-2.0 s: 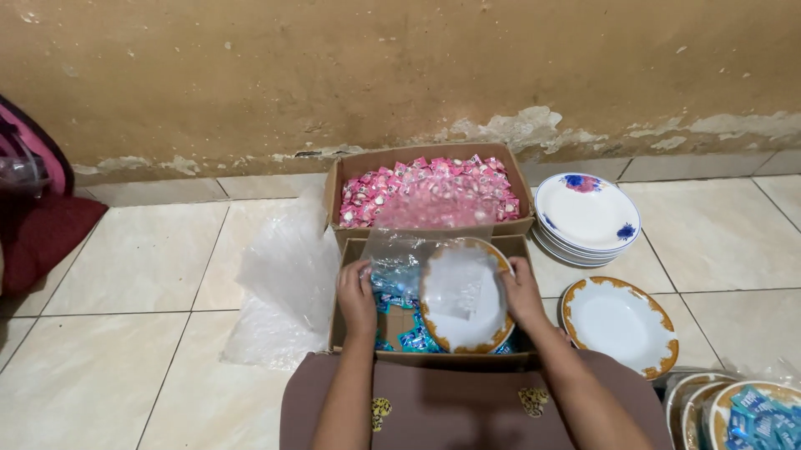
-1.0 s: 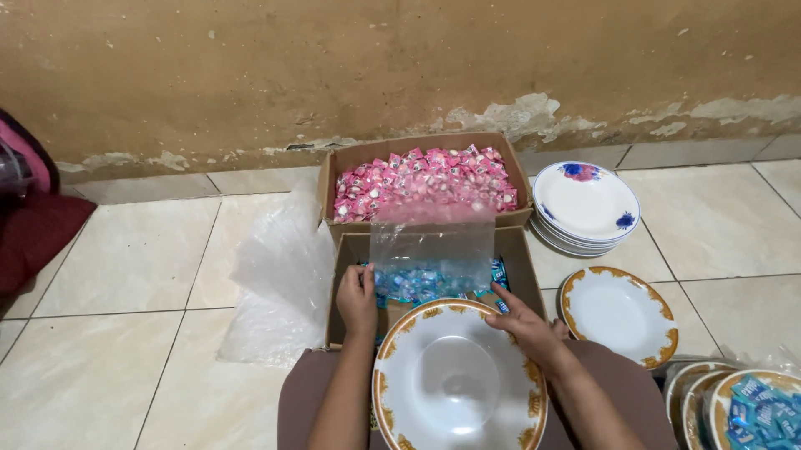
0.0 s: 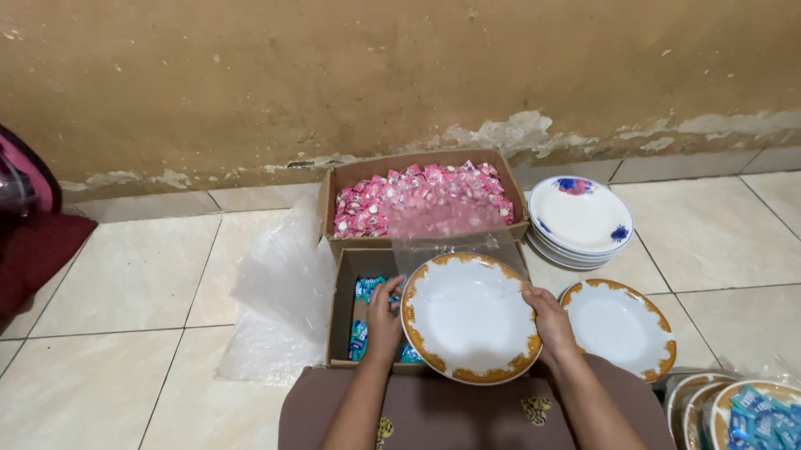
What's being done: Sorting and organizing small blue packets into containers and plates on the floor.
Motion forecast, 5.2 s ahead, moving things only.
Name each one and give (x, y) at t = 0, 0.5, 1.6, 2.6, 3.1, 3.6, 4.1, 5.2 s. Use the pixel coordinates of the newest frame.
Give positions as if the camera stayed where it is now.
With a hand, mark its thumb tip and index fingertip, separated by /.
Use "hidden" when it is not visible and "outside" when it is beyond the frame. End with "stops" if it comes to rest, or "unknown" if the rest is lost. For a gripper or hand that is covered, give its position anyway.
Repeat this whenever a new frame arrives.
white plate with gold rim: (472, 318) (439, 232) (433, 220) (436, 221) (437, 218) (437, 219) (444, 228) (446, 234)
clear plastic bag: (453, 234) (439, 226) (441, 246) (440, 246) (440, 238) stops
left hand: (412, 303)/(401, 277) (406, 274)/(378, 252) (389, 277)/(390, 266) (387, 262)/(393, 256) (394, 253)/(375, 238) (388, 252)/(393, 247) (376, 241)/(379, 240) (386, 247)/(382, 246)
right hand: (529, 292)/(527, 293) (493, 253)/(486, 262) (510, 258)/(515, 249) (495, 255)/(495, 244) (505, 226)/(510, 228) (498, 246)/(499, 240) (504, 239)/(503, 238) (505, 244)/(510, 236)

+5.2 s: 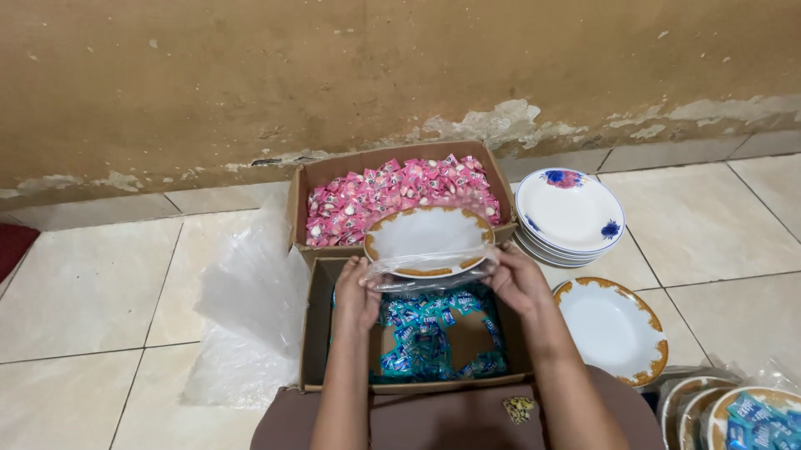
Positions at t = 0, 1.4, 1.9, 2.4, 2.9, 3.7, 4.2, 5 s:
white plate with gold rim: (429, 241) (426, 234) (421, 221) (405, 224) stops
clear plastic bag: (429, 247) (427, 236) (423, 221) (405, 225) stops
bunch of blue packets: hidden hidden hidden hidden hidden (440, 309) (399, 234) (399, 234)
left hand: (363, 259)/(358, 258) (424, 262)/(411, 217) (410, 198)/(411, 197) (431, 280)/(437, 259) (410, 354)/(408, 349) (389, 311)/(385, 292) (387, 308)/(385, 287) (388, 309)/(388, 295)
right hand: (493, 252)/(499, 243) (492, 229)/(493, 221) (469, 264)/(466, 257) (435, 328)/(428, 292) (435, 355)/(426, 348) (440, 292)/(442, 285) (441, 226)/(444, 204) (450, 380)/(427, 363)

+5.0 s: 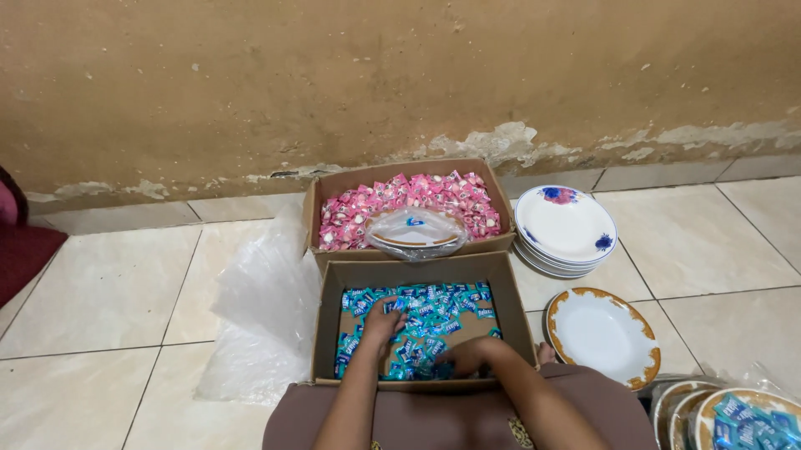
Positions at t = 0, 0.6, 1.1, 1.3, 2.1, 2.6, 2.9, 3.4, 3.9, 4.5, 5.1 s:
bunch of blue packets: (394, 306) (403, 322) hidden hidden hidden (409, 231) (412, 229) hidden hidden hidden hidden
left hand: (397, 310)/(397, 298) (399, 336)/(403, 311) (411, 369)/(420, 347) (410, 371)/(413, 362) (403, 343)/(410, 327) (415, 238)/(405, 216) (398, 238)/(405, 221) (414, 339)/(418, 330) (403, 357)/(397, 353) (409, 347)/(405, 342) (405, 335)/(405, 333)
right hand: (455, 378)/(432, 363) (444, 377)/(450, 376) (437, 378)/(430, 366) (445, 378)/(437, 374) (446, 361)/(447, 362) (451, 357)/(452, 350) (441, 355)/(446, 355) (444, 358)/(447, 355) (439, 342)/(439, 347) (444, 343)/(442, 341) (432, 217)/(427, 206)

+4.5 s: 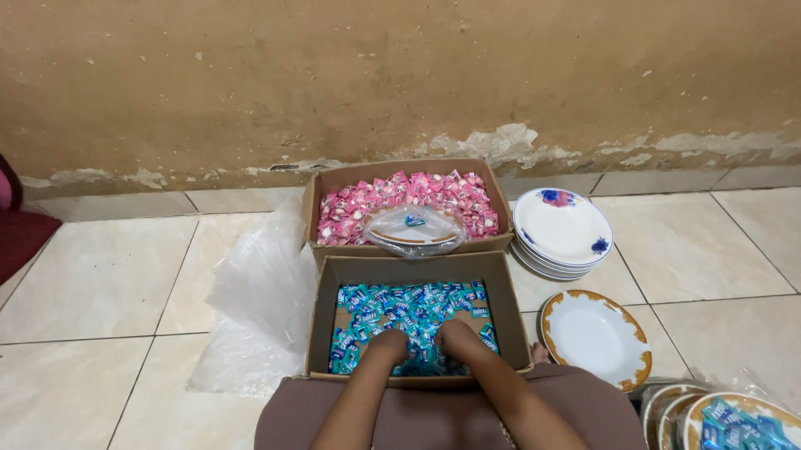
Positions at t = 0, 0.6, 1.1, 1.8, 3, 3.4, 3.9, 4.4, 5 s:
bunch of blue packets: hidden hidden hidden hidden hidden hidden (458, 324) (439, 215) hidden
left hand: (407, 354)/(403, 349) (403, 341)/(403, 340) (405, 350)/(405, 349) (401, 322)/(406, 310) (410, 367)/(411, 360) (415, 335)/(421, 322) (389, 309)/(392, 295) stops
right hand: (442, 351)/(440, 349) (435, 224)/(431, 213) (460, 366)/(454, 334) (453, 329)/(446, 320) (459, 356)/(437, 366) (450, 359)/(443, 365) (451, 311)/(452, 306) (447, 203)/(442, 203) (443, 367)/(424, 335)

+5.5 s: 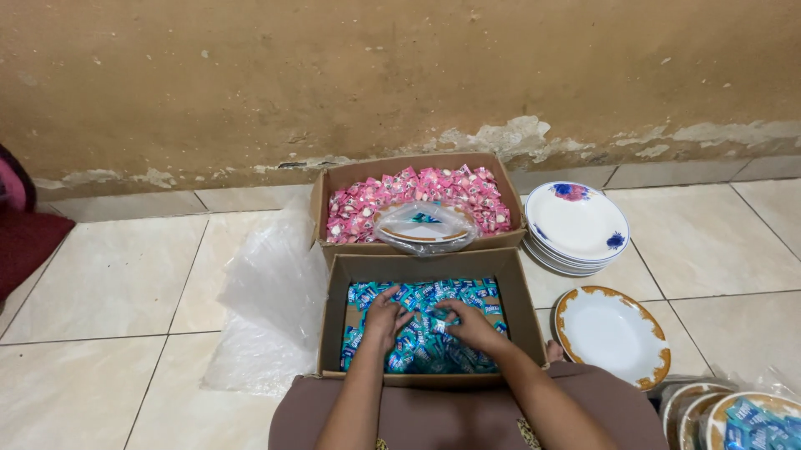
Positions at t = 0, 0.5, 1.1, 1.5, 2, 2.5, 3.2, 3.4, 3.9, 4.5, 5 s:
bunch of blue packets: hidden (410, 298) (418, 266) (421, 220) hidden hidden hidden hidden hidden hidden hidden
bunch of blue packets: hidden hidden hidden hidden (453, 305) (457, 293) (416, 223) (410, 223) hidden hidden hidden
left hand: (401, 306)/(396, 289) (407, 302)/(400, 291) (416, 272)/(407, 258) (411, 247)/(411, 227) (409, 371)/(416, 346) (418, 320)/(416, 317) (420, 326)/(417, 315) (419, 326)/(417, 314) (416, 328)/(411, 310) (423, 286)/(424, 280) (445, 267)/(455, 256)
right hand: (446, 329)/(435, 306) (453, 307)/(456, 294) (450, 317)/(452, 302) (450, 310)/(451, 300) (453, 314)/(450, 294) (453, 293)/(461, 291) (417, 232)/(418, 228) (410, 241)/(413, 215) (451, 378)/(440, 360) (443, 345)/(439, 336) (447, 330)/(440, 324)

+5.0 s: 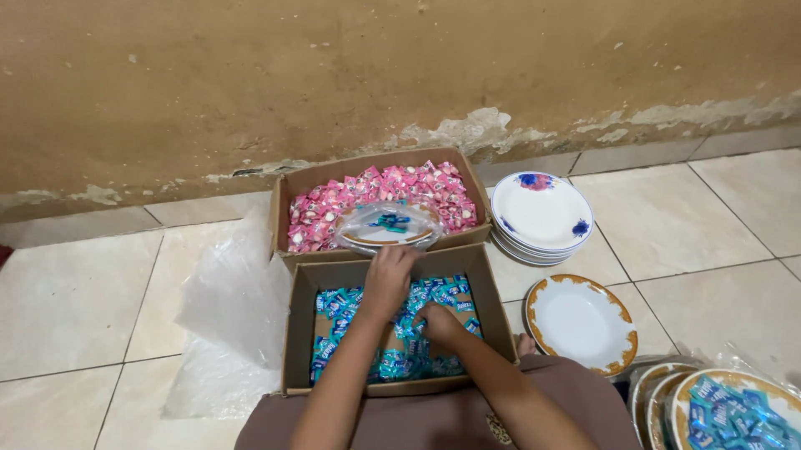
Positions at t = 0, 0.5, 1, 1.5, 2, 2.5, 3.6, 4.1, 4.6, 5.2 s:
bunch of blue packets: hidden hidden (416, 318) (393, 269) hidden hidden hidden hidden hidden hidden
bunch of blue packets: hidden hidden hidden hidden hidden (373, 303) (389, 222) (389, 222) hidden hidden
bunch of blue packets: hidden hidden hidden hidden hidden (409, 348) (420, 302) (418, 302) (420, 303) (413, 304)
left hand: (412, 266)/(422, 254) (392, 348)/(392, 341) (383, 307)/(380, 303) (378, 302)/(373, 293) (379, 303)/(376, 294) (378, 308)/(373, 299) (387, 239)/(376, 220) (383, 244)/(393, 224) (401, 371)/(396, 351) (399, 346)/(407, 353)
right hand: (422, 328)/(415, 323) (427, 335)/(416, 335) (417, 320)/(409, 309) (400, 267)/(402, 252) (409, 274)/(401, 262) (406, 360)/(401, 351) (412, 307)/(417, 293) (412, 306)/(418, 295) (417, 301)/(419, 294) (410, 307)/(408, 294)

